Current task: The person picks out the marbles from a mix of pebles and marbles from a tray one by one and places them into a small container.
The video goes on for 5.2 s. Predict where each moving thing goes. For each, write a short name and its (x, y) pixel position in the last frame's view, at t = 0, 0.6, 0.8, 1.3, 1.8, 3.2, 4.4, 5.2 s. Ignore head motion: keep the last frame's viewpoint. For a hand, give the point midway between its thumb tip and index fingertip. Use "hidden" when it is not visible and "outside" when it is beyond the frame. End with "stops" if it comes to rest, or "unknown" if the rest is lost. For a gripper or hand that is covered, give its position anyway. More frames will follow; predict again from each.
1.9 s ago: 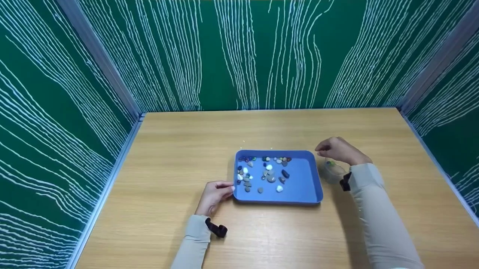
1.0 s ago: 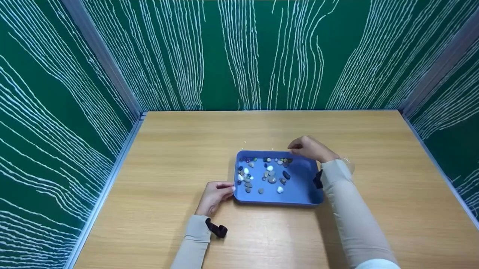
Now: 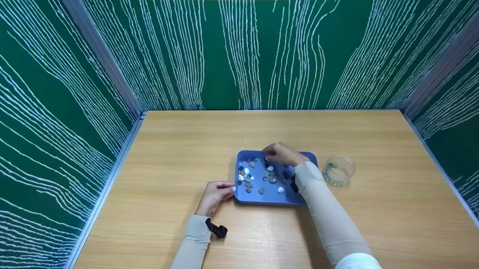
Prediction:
green glass marble: (256, 159) (256, 159) (256, 158) (256, 161) (256, 162) (269, 160) (302, 157) (327, 158)
right hand: (274, 154) (266, 158) (266, 159) (266, 161) (266, 165) (279, 160) (311, 157) (338, 158)

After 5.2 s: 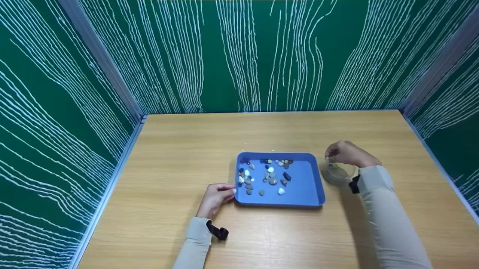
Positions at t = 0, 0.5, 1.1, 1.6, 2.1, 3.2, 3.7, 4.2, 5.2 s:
right hand: (337, 158) (346, 162) (347, 161) (344, 160) (335, 156) (308, 151) (291, 152) (276, 157) (268, 163)

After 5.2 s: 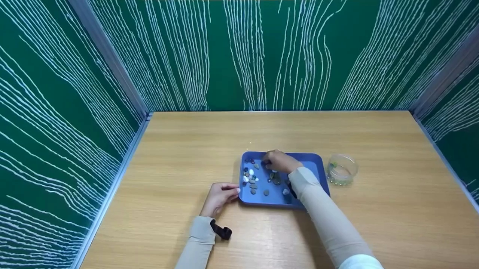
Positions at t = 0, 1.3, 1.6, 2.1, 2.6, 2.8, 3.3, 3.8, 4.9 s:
blue glass marble: (265, 162) (270, 164) (275, 163) (286, 160) (296, 158) (301, 158) (313, 159) (326, 158) hidden
right hand: (273, 163) (278, 164) (284, 162) (295, 160) (305, 159) (310, 158) (322, 159) (337, 159) (357, 160)

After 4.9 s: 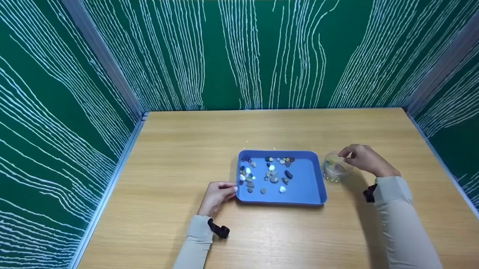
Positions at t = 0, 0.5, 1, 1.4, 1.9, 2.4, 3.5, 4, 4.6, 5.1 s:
right hand: (352, 157) (350, 157) (344, 155) (334, 153) (317, 153) (297, 152) (263, 165) (259, 171) (260, 175) (259, 175)

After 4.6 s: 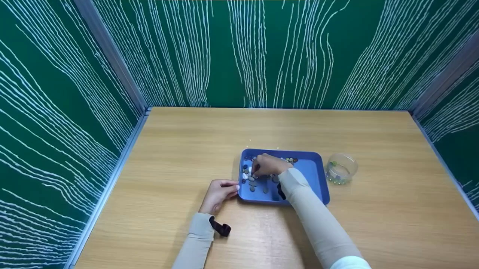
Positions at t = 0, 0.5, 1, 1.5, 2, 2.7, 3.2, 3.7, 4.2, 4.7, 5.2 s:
teal glass marble: (253, 175) (253, 174) (255, 172) (263, 169) (271, 165) (286, 161) (302, 159) (317, 159) (331, 161) (342, 162) (347, 163)
right hand: (262, 174) (262, 175) (264, 172) (270, 168) (280, 165) (295, 160) (311, 158) (327, 158) (341, 160) (351, 161) (356, 162)

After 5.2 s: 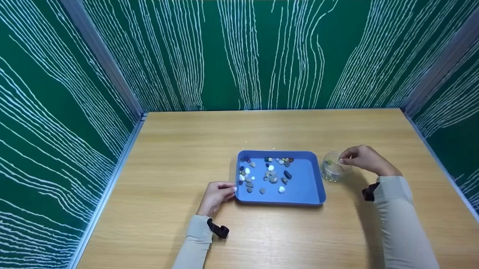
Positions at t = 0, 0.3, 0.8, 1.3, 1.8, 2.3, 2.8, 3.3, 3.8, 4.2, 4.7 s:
right hand: (350, 159) (352, 159) (352, 159) (350, 158) (346, 157) (337, 154) (324, 153) (319, 153) (314, 154) (307, 154) (295, 155)

